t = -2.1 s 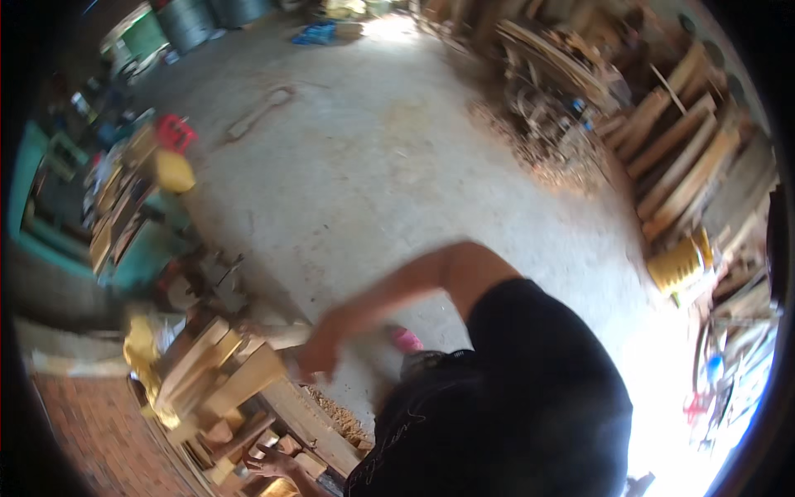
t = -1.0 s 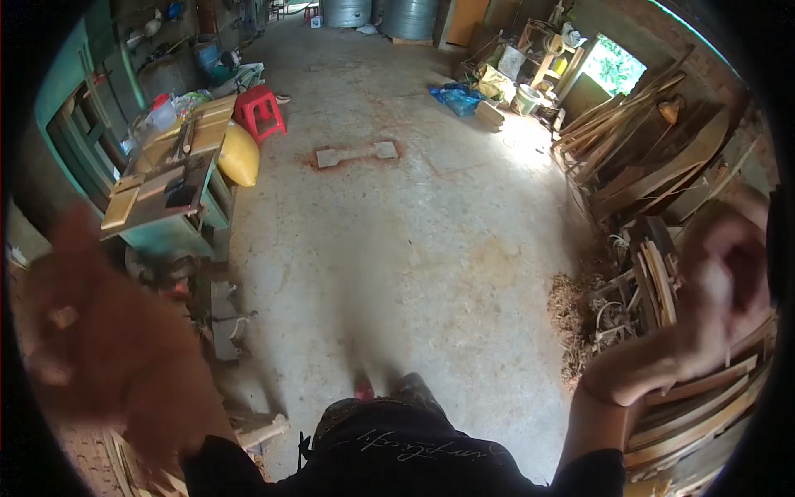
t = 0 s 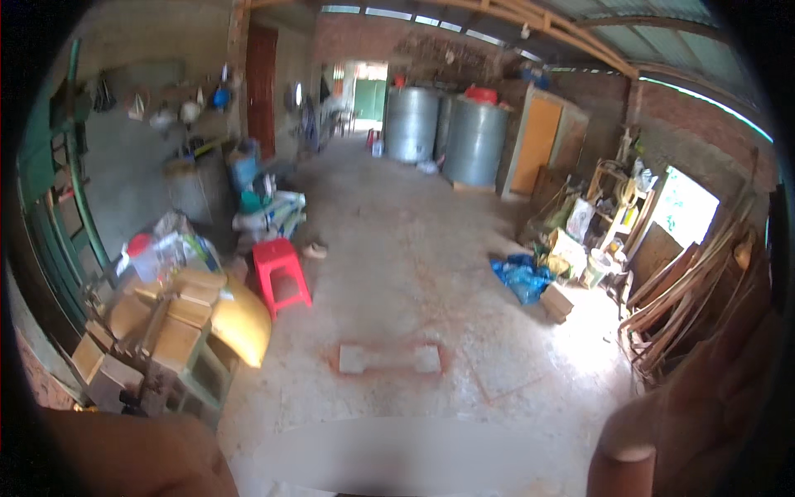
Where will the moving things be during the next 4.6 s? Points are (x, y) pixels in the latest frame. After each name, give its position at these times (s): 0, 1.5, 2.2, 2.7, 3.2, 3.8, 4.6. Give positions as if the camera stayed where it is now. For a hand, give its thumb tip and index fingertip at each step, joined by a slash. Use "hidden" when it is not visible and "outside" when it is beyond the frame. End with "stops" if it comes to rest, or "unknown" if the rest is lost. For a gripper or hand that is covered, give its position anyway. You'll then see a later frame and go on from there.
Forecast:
red plastic stool: (281, 270) (281, 270) (272, 269) (281, 273) (308, 253) (382, 276) (523, 393)
left hand: outside/(317, 391) (298, 189)/(298, 188) (284, 277)/(276, 274) (279, 279)/(270, 279) (313, 249)/(310, 247) (388, 285)/(381, 285) (524, 392)/(522, 388)

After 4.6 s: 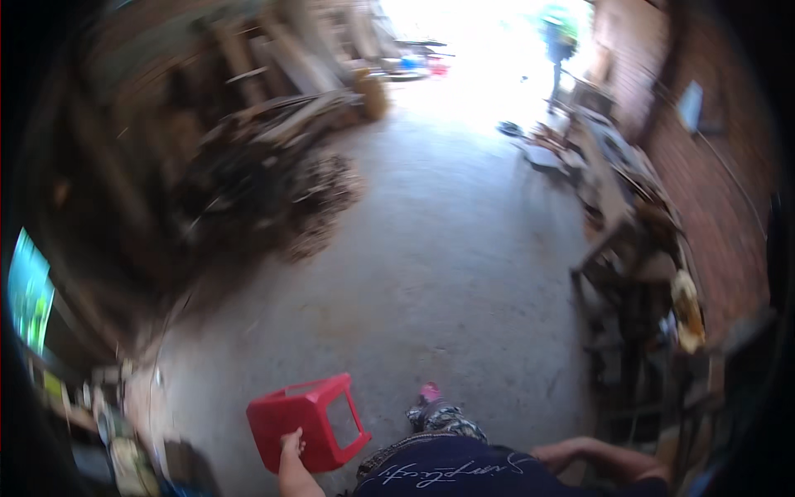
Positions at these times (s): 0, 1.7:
red plastic stool: (304, 425) (544, 170)
left hand: (302, 425)/(299, 430) (538, 173)/(533, 171)
right hand: (526, 487)/(520, 484) (718, 176)/(704, 167)

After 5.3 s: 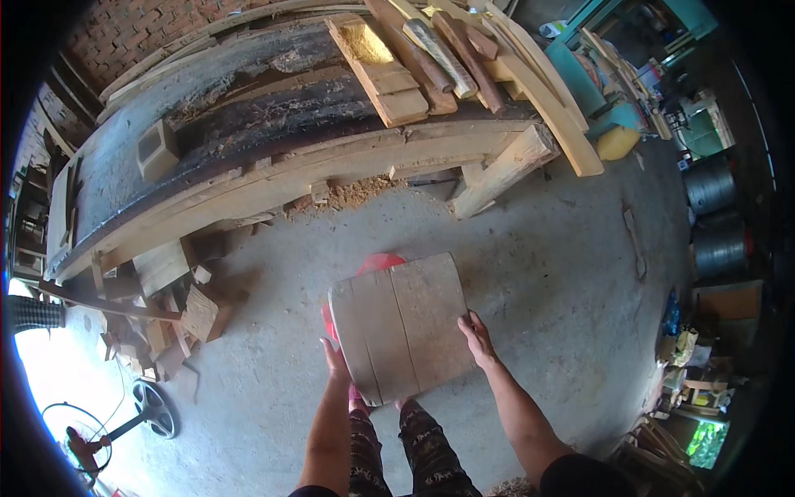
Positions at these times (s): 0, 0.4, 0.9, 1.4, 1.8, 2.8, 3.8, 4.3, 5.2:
low wooden stool: (401, 329) (359, 334) (310, 346) (295, 355) (284, 352) hidden hidden hidden hidden
left hand: (320, 336)/(347, 332) (288, 325)/(312, 321) (247, 318)/(231, 312) (325, 340)/(303, 314) (348, 312)/(325, 293) (365, 270)/(356, 255) (365, 223)/(354, 231) (368, 221)/(371, 213) (441, 141)/(448, 90)
right hand: (460, 319)/(460, 310) (419, 339)/(423, 330) (356, 384)/(366, 379) (472, 375)/(478, 372) (512, 347)/(514, 347) (452, 252)/(450, 260) (463, 326)/(465, 327) (483, 209)/(485, 207) (488, 94)/(499, 102)

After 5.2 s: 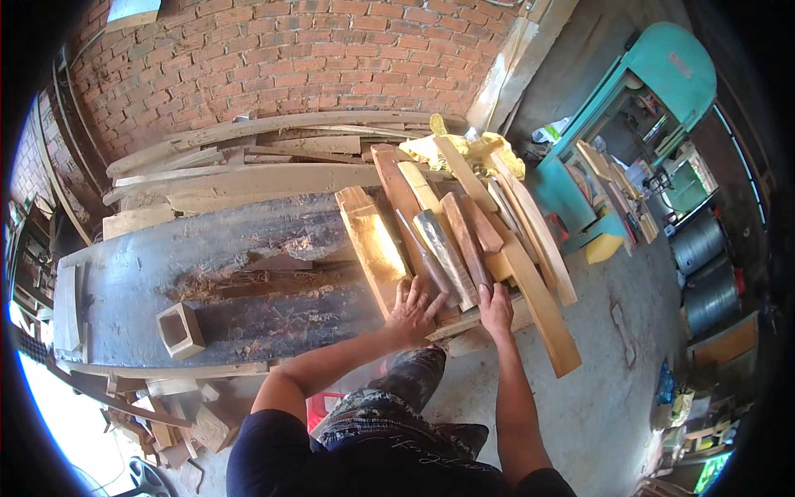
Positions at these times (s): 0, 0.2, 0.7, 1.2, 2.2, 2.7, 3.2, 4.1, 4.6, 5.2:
wooden club mallet: (466, 242) (491, 242) (563, 321) (573, 374) (462, 354) (432, 349) (454, 394) (479, 412) (475, 410) (414, 361)
wood-handled chisel: (431, 265) (431, 265) (421, 261) (451, 287) (415, 291) (405, 286) (404, 292) (404, 300) (401, 307) (397, 292)
left hand: (436, 341)/(447, 292) (419, 339)/(439, 307) (433, 287)/(449, 270) (446, 304)/(470, 293) (412, 302)/(430, 288) (408, 304)/(420, 294) (405, 307)/(420, 296) (405, 314)/(422, 302) (402, 317)/(416, 305) (397, 304)/(409, 289)
right hand: (482, 287)/(492, 288) (496, 298)/(498, 299) (508, 349)/(536, 334) (507, 394)/(530, 385) (443, 395)/(456, 387) (416, 382)/(426, 379) (417, 385)/(425, 379) (428, 400)/(439, 401) (433, 404)/(434, 404) (415, 387)/(426, 383)

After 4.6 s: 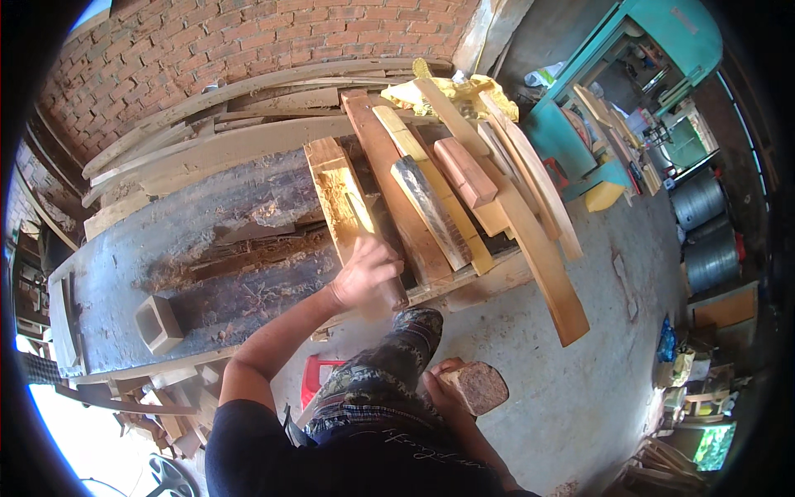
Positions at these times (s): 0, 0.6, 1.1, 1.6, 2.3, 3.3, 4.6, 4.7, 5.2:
wooden club mallet: (471, 386) (402, 332) (469, 395) (457, 392) (454, 351) (421, 315) (434, 320) (449, 334) (425, 312)
wood-handled chisel: (381, 273) (375, 255) (378, 262) (383, 260) (381, 246) (383, 264) (384, 256) (386, 264) (386, 256)
left hand: (384, 283)/(399, 269) (379, 268)/(390, 251) (386, 277)/(395, 259) (395, 273)/(396, 257) (397, 252)/(389, 240) (402, 269)/(397, 259) (397, 267)/(396, 249) (395, 274)/(397, 256) (400, 266)/(398, 251)
right hand: (426, 379)/(428, 378) (407, 359)/(418, 354) (420, 377)/(433, 371) (413, 364)/(428, 354) (412, 366)/(424, 355) (411, 359)/(421, 353) (413, 359)/(423, 352) (419, 366)/(429, 360) (418, 358)/(430, 350)

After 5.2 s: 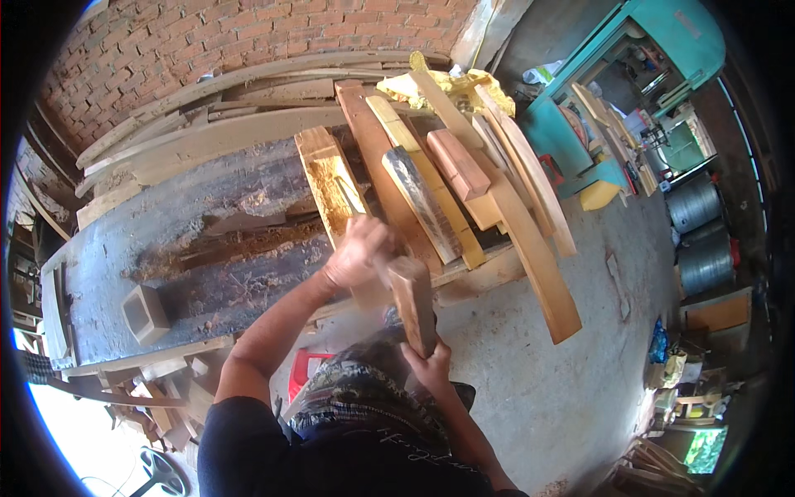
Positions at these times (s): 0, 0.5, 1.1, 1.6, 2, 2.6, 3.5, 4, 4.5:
wooden club mallet: (414, 306) (484, 321) (524, 313) (513, 336) (499, 341) (496, 373) (451, 321) (462, 329) (480, 332)
wood-handled chisel: (374, 247) (375, 250) (377, 243) (379, 225) (378, 228) (381, 231) (378, 233) (373, 240) (373, 237)
left hand: (388, 259)/(386, 243) (399, 264)/(390, 245) (378, 257)/(395, 241) (403, 237)/(392, 221) (400, 240)/(392, 223) (403, 231)/(392, 221) (396, 249)/(395, 227) (391, 242)/(389, 232) (389, 242)/(387, 229)
right hand: (406, 352)/(418, 345) (419, 350)/(432, 340) (452, 345)/(463, 332) (443, 363)/(457, 351) (442, 367)/(453, 353) (424, 349)/(435, 337) (416, 346)/(424, 341) (416, 363)/(435, 347) (426, 359)/(441, 348)

